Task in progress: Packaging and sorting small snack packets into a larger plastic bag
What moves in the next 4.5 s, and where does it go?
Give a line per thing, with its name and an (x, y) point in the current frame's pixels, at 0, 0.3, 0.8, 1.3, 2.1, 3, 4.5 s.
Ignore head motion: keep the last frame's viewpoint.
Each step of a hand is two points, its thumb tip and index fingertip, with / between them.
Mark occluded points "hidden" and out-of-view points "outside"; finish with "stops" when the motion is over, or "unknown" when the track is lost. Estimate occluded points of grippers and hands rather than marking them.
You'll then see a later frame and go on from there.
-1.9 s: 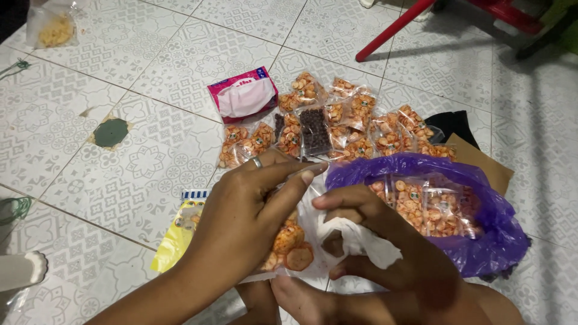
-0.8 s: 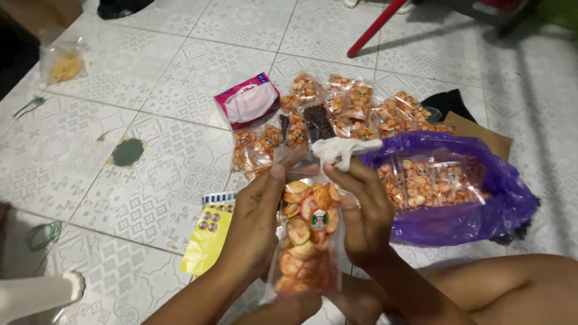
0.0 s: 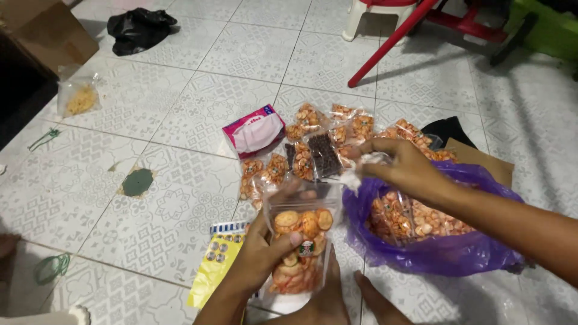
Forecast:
clear zip pouch of orange crackers: (301, 242) (332, 236) (336, 220) (327, 217) (318, 208) (337, 207) (335, 207)
crumpled white tissue: (363, 168) (393, 178) (377, 161) (347, 171) (390, 173) (390, 151) (357, 173)
left hand: (303, 233)/(299, 183) (322, 220)/(325, 175) (336, 225)/(338, 186) (336, 209)/(335, 178) (312, 195)/(311, 166) (338, 209)/(342, 182) (336, 192)/(323, 185)
right hand: (355, 170)/(351, 160) (398, 175)/(379, 174) (375, 171)/(375, 161) (352, 229)/(334, 195) (390, 163)/(386, 145) (396, 157)/(369, 144) (346, 184)/(333, 184)

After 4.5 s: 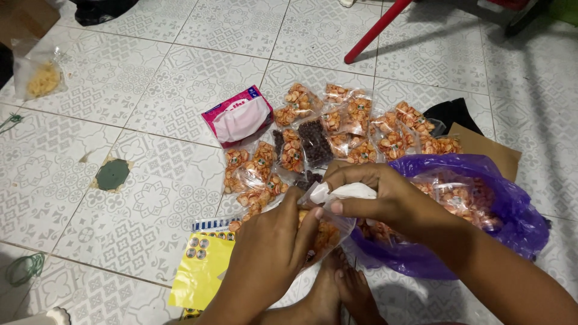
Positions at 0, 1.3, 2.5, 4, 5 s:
clear zip pouch of orange crackers: (318, 233) (314, 231) (307, 230) (310, 236) (302, 230)
crumpled white tissue: (345, 192) (339, 201) (336, 199) (352, 212) (367, 226)
left hand: (319, 214)/(306, 202) (298, 207)/(312, 192) (294, 203)/(308, 171) (291, 210)/(310, 185) (285, 201)/(284, 212)
right hand: (331, 208)/(316, 203) (312, 211)/(319, 202) (314, 209)/(306, 200) (328, 209)/(319, 222) (335, 237)/(341, 246)

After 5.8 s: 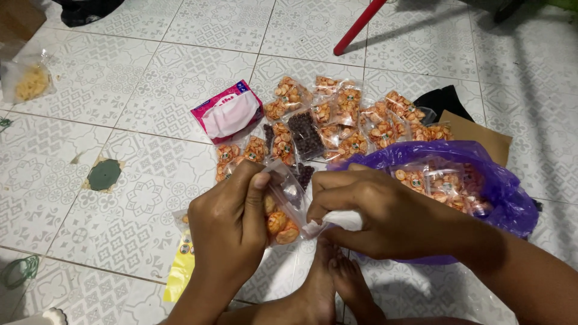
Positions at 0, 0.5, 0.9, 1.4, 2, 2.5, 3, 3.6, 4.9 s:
clear zip pouch of orange crackers: (282, 217) (282, 226) (270, 220) (301, 228) (305, 240) (291, 237) (290, 244) (294, 244) (264, 256)
crumpled white tissue: (339, 220) (336, 228) (357, 193) (355, 195) (327, 182) (287, 191) (339, 171) (296, 211) (350, 207)
left hand: (260, 176)/(263, 196) (269, 183)/(275, 197) (233, 182)/(263, 193) (318, 259)/(305, 187) (287, 225)/(297, 183) (262, 230)/(282, 181) (280, 246)/(275, 211) (304, 250)/(263, 203) (272, 280)/(261, 206)
right hand: (314, 237)/(313, 236) (321, 239)/(313, 228) (343, 167)/(345, 188) (331, 179)/(334, 189) (343, 199)/(338, 185) (314, 228)/(292, 204) (361, 178)/(353, 162) (291, 226)/(299, 227) (361, 195)/(349, 199)

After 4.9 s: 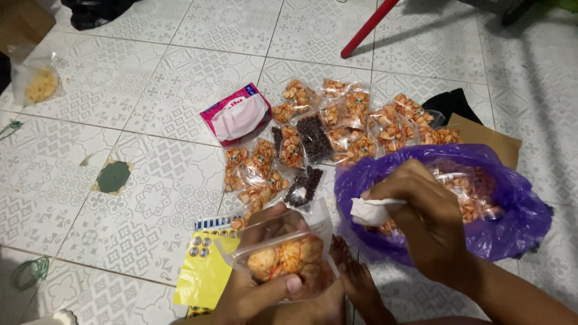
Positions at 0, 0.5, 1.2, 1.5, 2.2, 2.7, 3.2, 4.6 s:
clear zip pouch of orange crackers: (287, 260) (288, 259) (303, 260) (301, 247) (301, 232) (293, 232) (280, 206) (289, 207)
crumpled white tissue: (372, 211) (360, 208) (278, 219) (321, 184) (287, 235) (280, 203) (342, 190) (327, 270)
left hand: (296, 284)/(282, 210) (296, 283)/(283, 210) (306, 247)/(317, 239) (280, 211)/(300, 206) (263, 194)/(322, 208) (251, 190)/(284, 169) (239, 187)/(268, 169) (251, 191)/(286, 172)
right hand: (384, 200)/(371, 203) (373, 206)/(357, 197) (308, 254)/(283, 229) (349, 193)/(321, 192) (315, 280)/(287, 249) (308, 269)/(279, 213) (350, 206)/(335, 185) (344, 269)/(323, 266)

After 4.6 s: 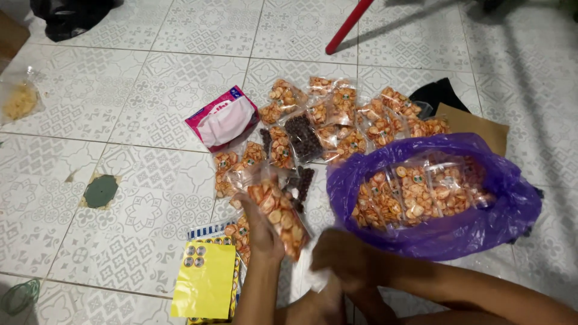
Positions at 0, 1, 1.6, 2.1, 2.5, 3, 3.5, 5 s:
clear zip pouch of orange crackers: (278, 212) (397, 196) (382, 191) stops
crumpled white tissue: (318, 275) hidden hidden hidden hidden (304, 175) (290, 180) (286, 232)
clear zip pouch of orange crackers: (280, 146) (280, 146) (280, 146) (280, 146) (275, 145) (281, 207) (290, 224) (274, 209)
left hand: (237, 199)/(273, 177) (344, 173)/(346, 171) (343, 180)/(331, 166) (268, 189)/(266, 184) (275, 202)/(258, 176) (277, 209)/(283, 192) (248, 222)/(303, 198) (249, 199)/(294, 188)
right hand: (334, 274)/(314, 271) (403, 207)/(411, 197) (375, 178)/(389, 179) (276, 186)/(274, 170) (269, 170)/(264, 161) (309, 151)/(294, 144) (305, 214)/(291, 184) (317, 277)/(282, 252)

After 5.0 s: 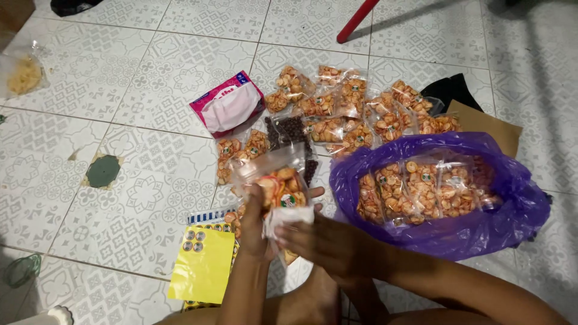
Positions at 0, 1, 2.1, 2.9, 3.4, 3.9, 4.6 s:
crumpled white tissue: (289, 223) (308, 164) (272, 239) (299, 217) (318, 183) (329, 194) (354, 198)
clear zip pouch of orange crackers: (278, 199) (320, 205) (286, 205) (293, 217) (306, 218) (315, 231) (304, 255)
left hand: (253, 187)/(299, 179) (344, 233)/(288, 174) (250, 204)/(326, 175) (266, 210)/(316, 175) (332, 226)/(278, 186) (297, 211)/(302, 201) (295, 230)/(308, 213)
right hand: (319, 270)/(284, 243) (332, 175)/(316, 168) (297, 271)/(271, 257) (308, 234)/(292, 227) (319, 194)/(316, 182) (320, 200)/(319, 192) (333, 205)/(350, 208)

